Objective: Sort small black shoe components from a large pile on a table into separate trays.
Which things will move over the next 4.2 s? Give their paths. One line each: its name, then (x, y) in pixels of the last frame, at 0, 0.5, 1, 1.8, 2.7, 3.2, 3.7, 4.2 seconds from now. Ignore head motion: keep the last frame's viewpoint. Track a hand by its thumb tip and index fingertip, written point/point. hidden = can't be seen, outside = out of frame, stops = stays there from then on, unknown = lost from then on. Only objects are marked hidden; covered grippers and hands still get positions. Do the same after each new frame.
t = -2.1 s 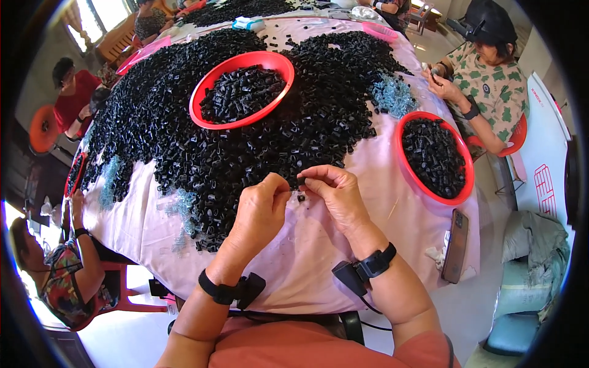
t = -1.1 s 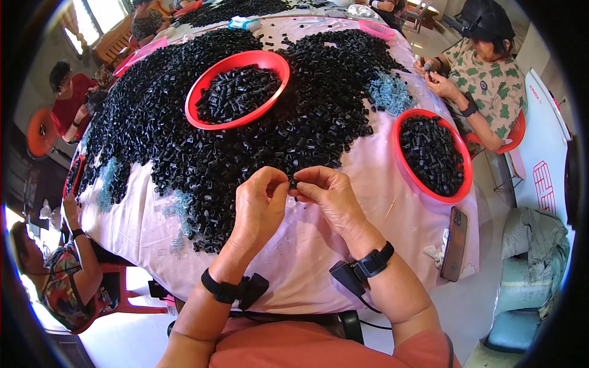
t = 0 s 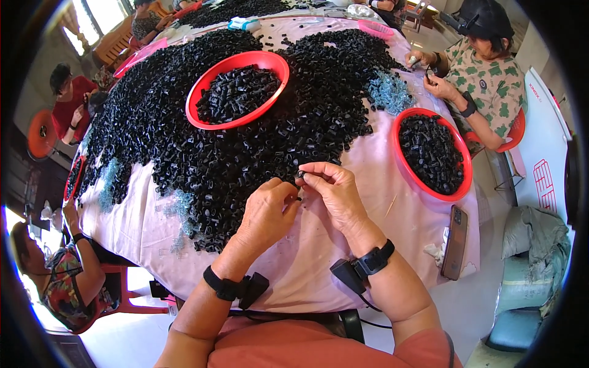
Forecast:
small black plastic shell: (300, 174) (299, 176) (293, 182) stops
small black plastic cap: (298, 198) (294, 188) (287, 184) (287, 184) hidden hidden hidden hidden
left hand: (293, 203)/(293, 193) (288, 194)/(291, 185) (283, 190)/(285, 184) (281, 186)/(283, 179) (294, 197)/(295, 174) (298, 196)/(294, 171) (299, 195)/(291, 170) (295, 195)/(292, 175)
right hand: (305, 176)/(300, 168) (303, 177)/(299, 170) (297, 183)/(292, 176) (294, 186)/(291, 180) (296, 182)/(293, 166) (298, 181)/(297, 159) stops

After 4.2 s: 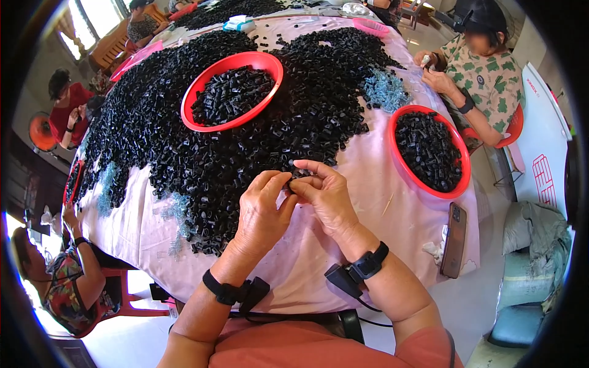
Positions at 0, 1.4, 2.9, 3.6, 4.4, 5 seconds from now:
bunch of clear blue plastic bits: hidden hidden (186, 210) (188, 199) (287, 207) (287, 207)
left hand: (292, 195)/(288, 175) (238, 131)/(221, 98) (190, 213)/(188, 197) (192, 209)/(189, 192) (220, 210)/(223, 198) (192, 254)/(178, 224)
right hand: (293, 181)/(295, 164) (303, 169)/(300, 165) (298, 178)/(294, 175) (298, 178)/(293, 176) (307, 169)/(301, 166) (305, 173)/(301, 171)

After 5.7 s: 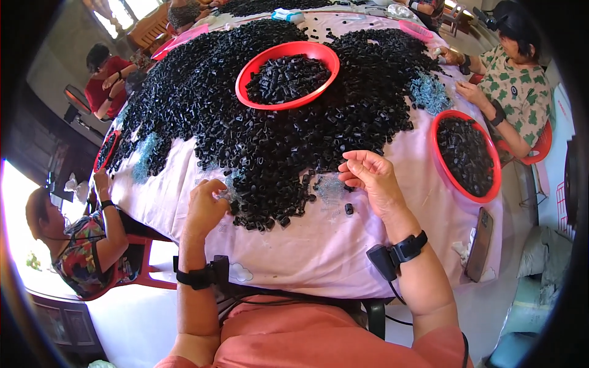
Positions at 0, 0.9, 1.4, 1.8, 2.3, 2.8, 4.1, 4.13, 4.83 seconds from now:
bunch of clear blue plastic bits: (224, 194) (330, 206) (330, 206) (330, 206) (330, 206) (330, 206) (330, 206) (330, 206) hidden
left hand: (220, 201)/(223, 190) (250, 192)/(252, 188) (222, 199)/(229, 194) (220, 205)/(230, 201) (205, 207)/(216, 203) (198, 199)/(206, 192) (321, 225)/(321, 219) (322, 222)/(322, 217) (334, 235)/(340, 226)
right hand: (349, 160)/(345, 156) (352, 158)/(346, 154) (356, 155)/(346, 155) (356, 154)/(344, 155) (358, 156)/(346, 156) (355, 157)/(345, 157) (361, 154)/(353, 156) (358, 159)/(353, 161) (353, 195)/(352, 187)

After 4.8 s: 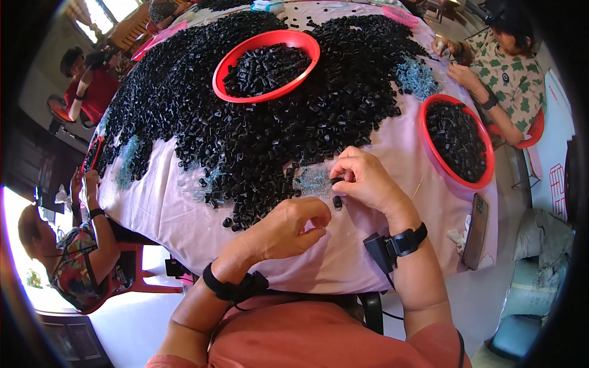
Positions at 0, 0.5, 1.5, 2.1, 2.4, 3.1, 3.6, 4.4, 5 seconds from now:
small black plastic shell: (337, 182) (345, 161) (344, 158) (339, 157) (338, 161) (331, 165) (328, 165) (333, 155) (344, 146)
left hand: (320, 230)/(326, 220) (325, 224)/(326, 216) (330, 224)/(328, 215) (315, 190)/(317, 179) (313, 181)/(312, 174) (317, 167)/(316, 165) (317, 164)/(316, 161) (317, 176)/(323, 165) (296, 173)/(300, 168)
right hand: (338, 186)/(337, 178) (342, 164)/(344, 161) (343, 159)/(343, 154) (343, 159)/(338, 151) (342, 159)/(336, 154) (334, 168)/(328, 160) (329, 168)/(325, 164) (335, 159)/(333, 154) (348, 150)/(345, 143)

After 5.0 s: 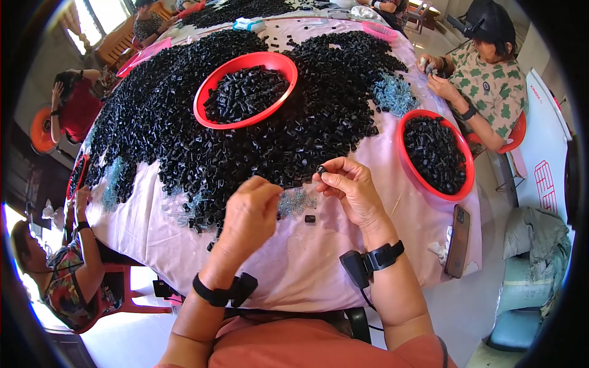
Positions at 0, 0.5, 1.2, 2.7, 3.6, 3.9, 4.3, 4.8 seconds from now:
small black plastic shell: (321, 170) (320, 172) (312, 177) (298, 190) stops
small black plastic cap: hidden hidden (274, 194) (294, 190) (295, 185) hidden hidden hidden
left hand: (275, 197)/(279, 192) (267, 189)/(270, 185) (268, 193)/(267, 191) (287, 187)/(292, 180) (293, 190)/(298, 176) (299, 197)/(301, 177) (299, 199)/(298, 177) (298, 199)/(293, 178)
right hand: (326, 173)/(323, 166) (323, 175)/(322, 169) (315, 179)/(310, 172) (301, 192)/(297, 186) (299, 186)/(295, 185) (299, 185)/(295, 185) (300, 184)/(295, 185) (298, 186)/(295, 193)

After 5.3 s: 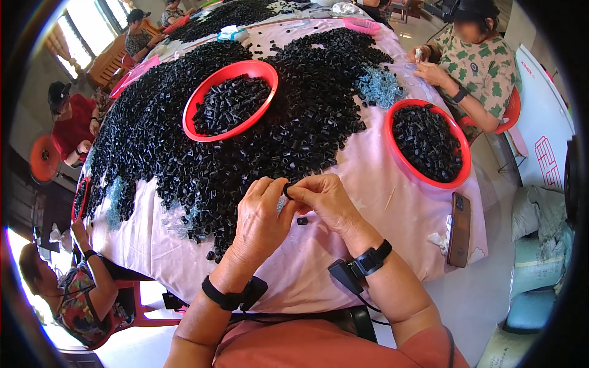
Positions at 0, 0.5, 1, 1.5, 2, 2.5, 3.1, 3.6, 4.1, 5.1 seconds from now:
left hand: (292, 202)/(284, 183) (288, 204)/(284, 186) (291, 203)/(285, 181) (291, 201)/(285, 181) (276, 191)/(280, 187) (271, 188)/(272, 185) (274, 191)/(278, 187) (275, 197)/(276, 193) (272, 195)/(274, 191) (286, 203)/(280, 186)
right hand: (289, 189)/(287, 196) (287, 192)/(287, 200) (291, 185)/(284, 197) (292, 183)/(284, 195) (291, 186)/(283, 201) (291, 186)/(283, 202) (288, 193)/(283, 199) (280, 205)/(285, 201) (282, 200)/(278, 201) (287, 191)/(282, 195)

